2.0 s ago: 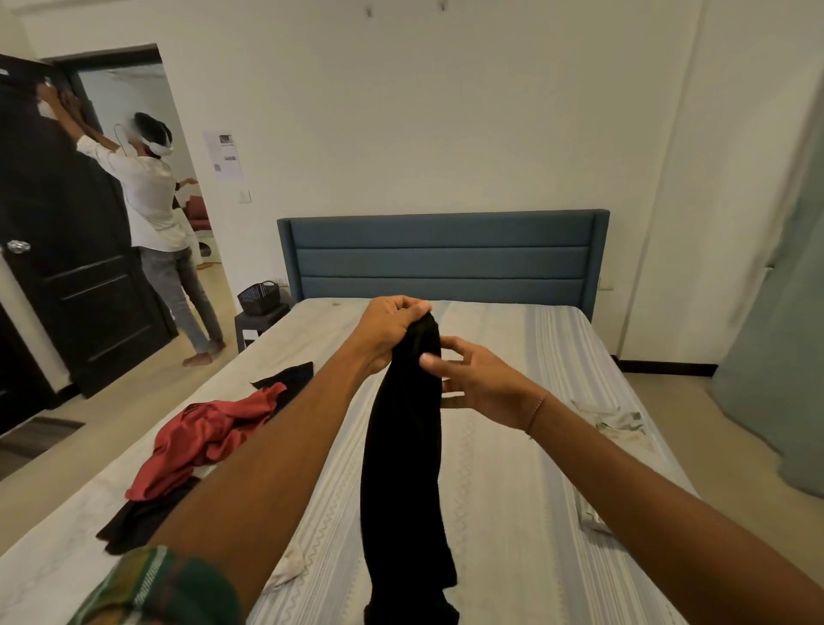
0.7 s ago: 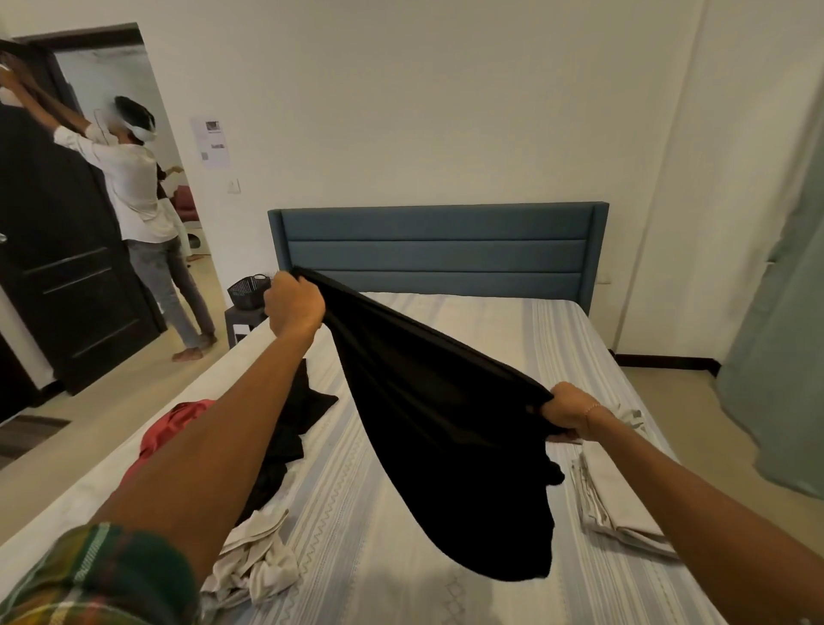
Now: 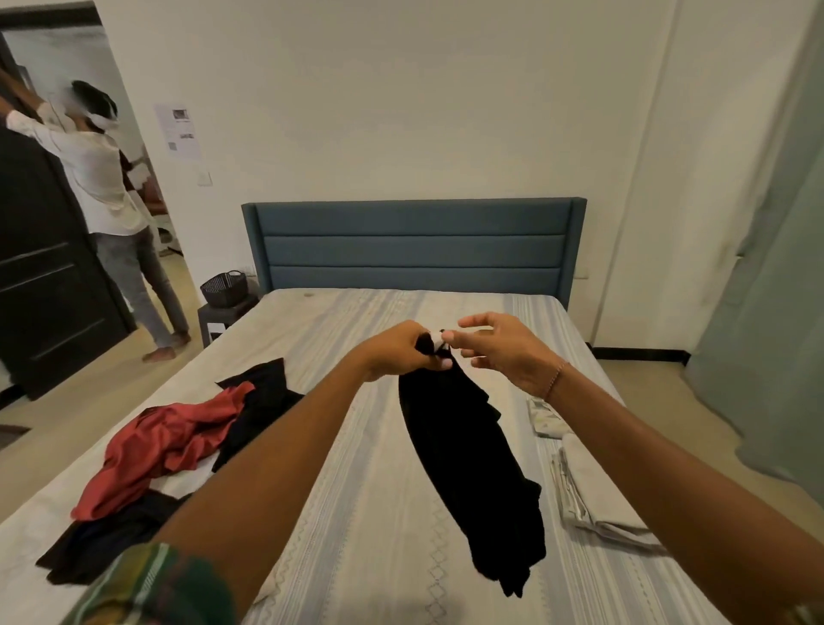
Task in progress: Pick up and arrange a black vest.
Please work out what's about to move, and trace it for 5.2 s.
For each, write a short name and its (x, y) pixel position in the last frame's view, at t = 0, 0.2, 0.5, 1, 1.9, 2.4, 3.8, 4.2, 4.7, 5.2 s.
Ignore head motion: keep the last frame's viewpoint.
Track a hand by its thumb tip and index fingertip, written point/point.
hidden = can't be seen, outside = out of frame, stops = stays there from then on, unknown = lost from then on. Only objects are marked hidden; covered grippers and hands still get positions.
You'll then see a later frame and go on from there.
black sleeveless vest: (471, 464) (444, 441) (437, 419) (423, 459) (501, 480) (455, 473) (449, 564) (418, 607) outside outside
left hand: (449, 361)/(439, 363) (435, 312)/(436, 327) (414, 313)/(407, 328) (378, 304)/(380, 327) (436, 324)/(452, 328) (427, 302)/(440, 305) (326, 394)/(325, 372) (292, 388)/(299, 380) (261, 394)/(267, 406) (262, 352)/(267, 352)
right hand: (444, 334)/(454, 330) (462, 396)/(465, 385) (484, 339)/(469, 341) (470, 319)/(467, 344) (468, 303)/(440, 317) (481, 403)/(488, 429) (504, 375)/(497, 357) (497, 375)/(494, 367) (520, 406)/(518, 396) (541, 365)/(541, 353)

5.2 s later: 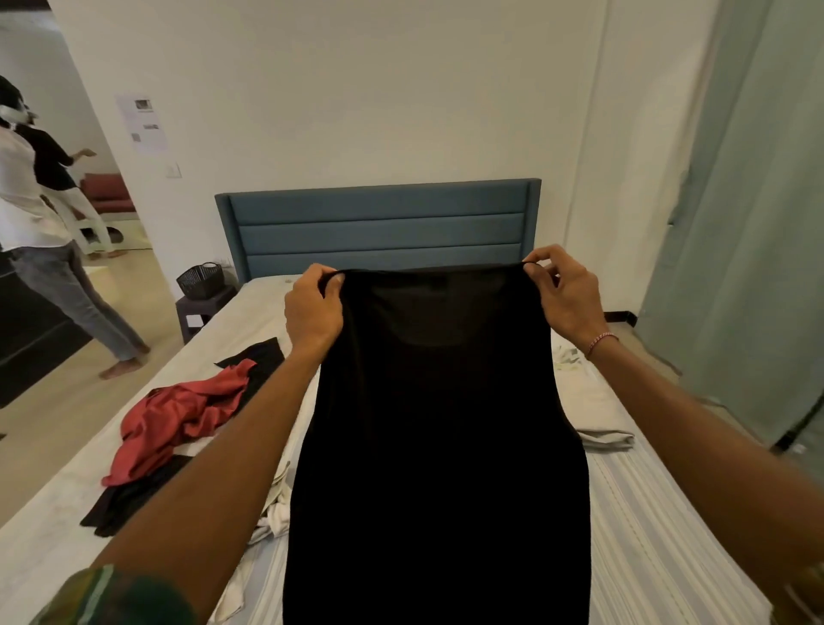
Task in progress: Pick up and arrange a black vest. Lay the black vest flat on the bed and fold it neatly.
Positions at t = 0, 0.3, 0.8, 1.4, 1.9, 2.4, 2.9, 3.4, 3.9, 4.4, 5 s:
black sleeveless vest: (438, 464) (450, 423) (456, 418) (454, 442) (454, 433) (459, 444) (461, 447) (466, 457) (471, 468) (466, 482) (463, 472)
left hand: (336, 274)/(336, 276) (363, 293)/(356, 303) (405, 356)/(404, 359) (413, 385)/(412, 387) (416, 376)/(413, 376) (437, 402)/(431, 392) (486, 434)/(480, 417) (512, 461)/(507, 443) (534, 510)/(526, 485) (548, 557)/(539, 523) (378, 550)/(363, 562)
right hand: (529, 264)/(528, 259) (519, 290)/(517, 290) (495, 351)/(492, 352) (482, 383)/(481, 384) (480, 374)/(480, 376) (504, 398)/(506, 396) (533, 416)/(532, 409) (528, 466)/(540, 476) (548, 520)/(567, 532) (574, 575)/(584, 564) (394, 567)/(398, 547)

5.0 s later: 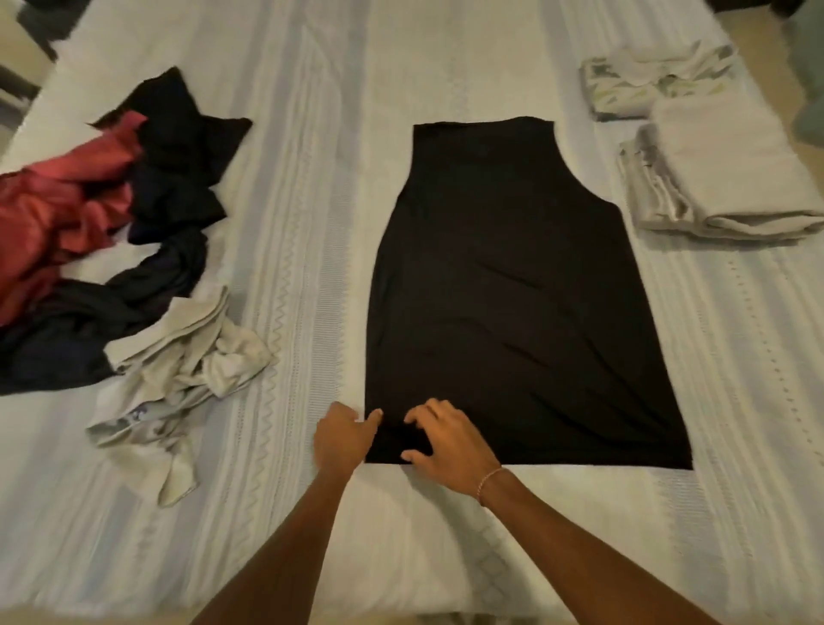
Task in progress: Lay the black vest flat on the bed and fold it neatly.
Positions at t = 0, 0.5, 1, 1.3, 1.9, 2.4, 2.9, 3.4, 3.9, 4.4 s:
black sleeveless vest: (515, 309) (497, 311) (496, 300) (492, 266) (486, 249) (481, 234) (466, 233) (468, 241) (476, 262) (492, 301)
left hand: (377, 411)/(356, 425) (360, 445)/(359, 451) (355, 349)/(352, 355) (385, 259)/(374, 268) (386, 237)/(373, 275) (354, 219)/(372, 271) (352, 221)/(368, 270) (350, 221)/(370, 271) (358, 225)/(369, 271) (372, 361)/(350, 379)
right hand: (400, 450)/(405, 418) (371, 457)/(374, 453) (393, 383)/(392, 381) (404, 273)/(396, 268) (388, 208)/(421, 211) (370, 205)/(375, 211) (363, 219)/(356, 209) (368, 223)/(358, 211) (361, 224)/(378, 222) (363, 294)/(382, 302)

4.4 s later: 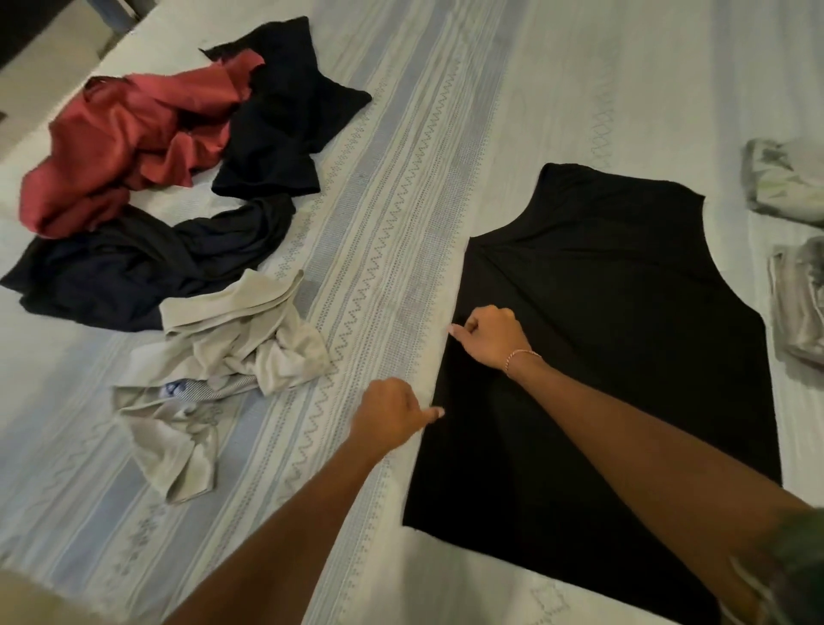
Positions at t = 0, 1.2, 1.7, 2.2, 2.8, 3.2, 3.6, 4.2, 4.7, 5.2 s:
black sleeveless vest: (612, 393) (617, 401) (627, 400) (613, 397) (609, 395) (605, 376) (610, 345) (610, 345) (599, 336) (597, 344)
left hand: (442, 410)/(410, 420) (475, 458)/(455, 457) (600, 520)/(589, 514) (643, 545)/(626, 546) (613, 445)/(601, 457) (579, 305)/(574, 289) (586, 284)/(575, 256) (573, 214)/(565, 192) (562, 212)/(557, 192) (563, 215)/(564, 192)
right hand: (449, 328)/(468, 344) (494, 323)/(494, 333) (600, 360)/(600, 366) (640, 379)/(641, 384) (633, 346)/(637, 354) (606, 283)/(605, 296) (624, 277)/(638, 276) (595, 202)/(605, 191) (563, 165)/(569, 169) (567, 162)/(581, 154)

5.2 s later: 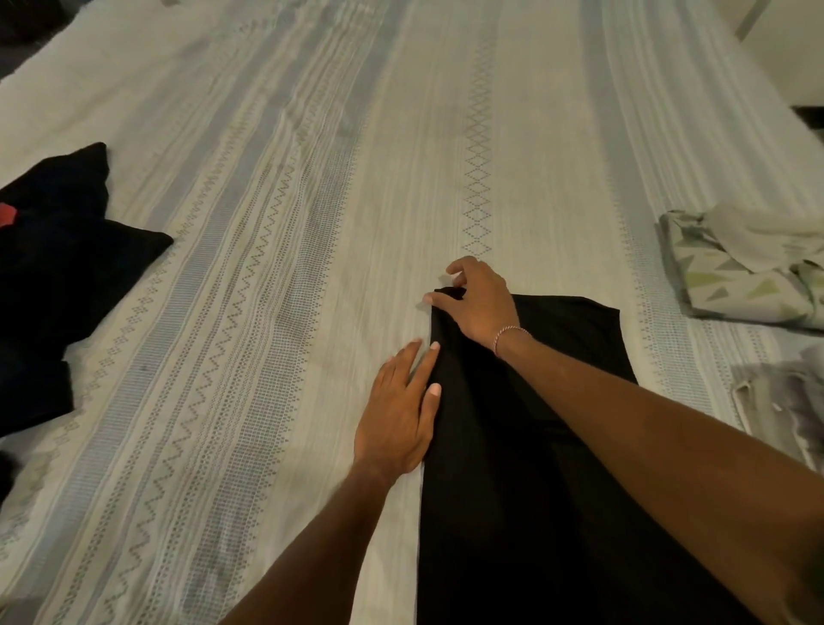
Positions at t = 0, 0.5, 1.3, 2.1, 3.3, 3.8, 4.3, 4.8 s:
black sleeveless vest: (547, 477) (505, 513) (505, 513) (492, 530) (488, 609) outside outside (528, 610)
left hand: (431, 382)/(429, 343) (442, 378)/(426, 344) outside outside outside outside (496, 588)/(472, 564) (515, 487)/(504, 495)
right hand: (428, 297)/(448, 277) (631, 497)/(649, 466) outside outside outside outside outside (586, 544)/(590, 515)

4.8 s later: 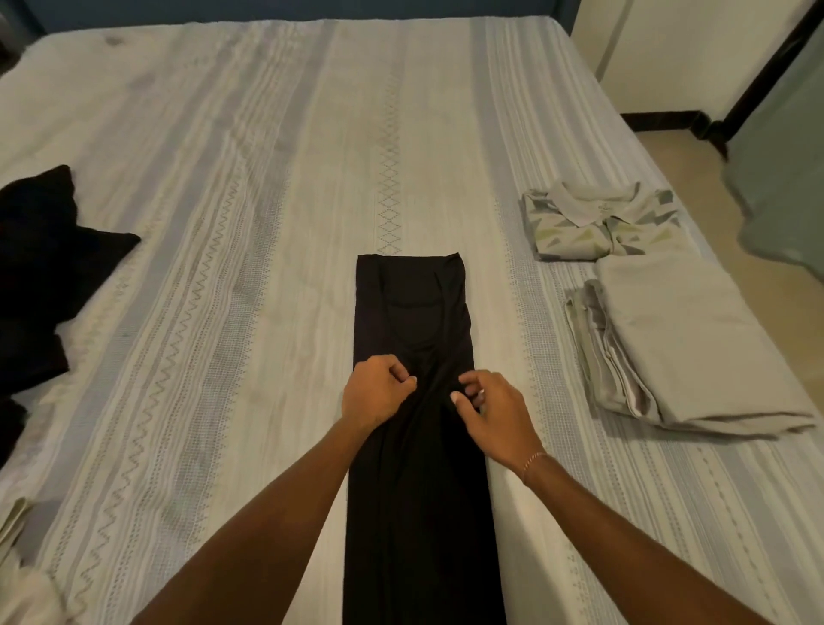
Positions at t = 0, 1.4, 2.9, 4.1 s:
black sleeveless vest: (420, 445) (417, 394) (419, 546) (411, 487)
left hand: (413, 377)/(406, 382) (382, 370)/(381, 382) outside (340, 518)/(351, 541)
right hand: (453, 396)/(459, 383) (435, 258)/(436, 252) outside (471, 503)/(473, 506)

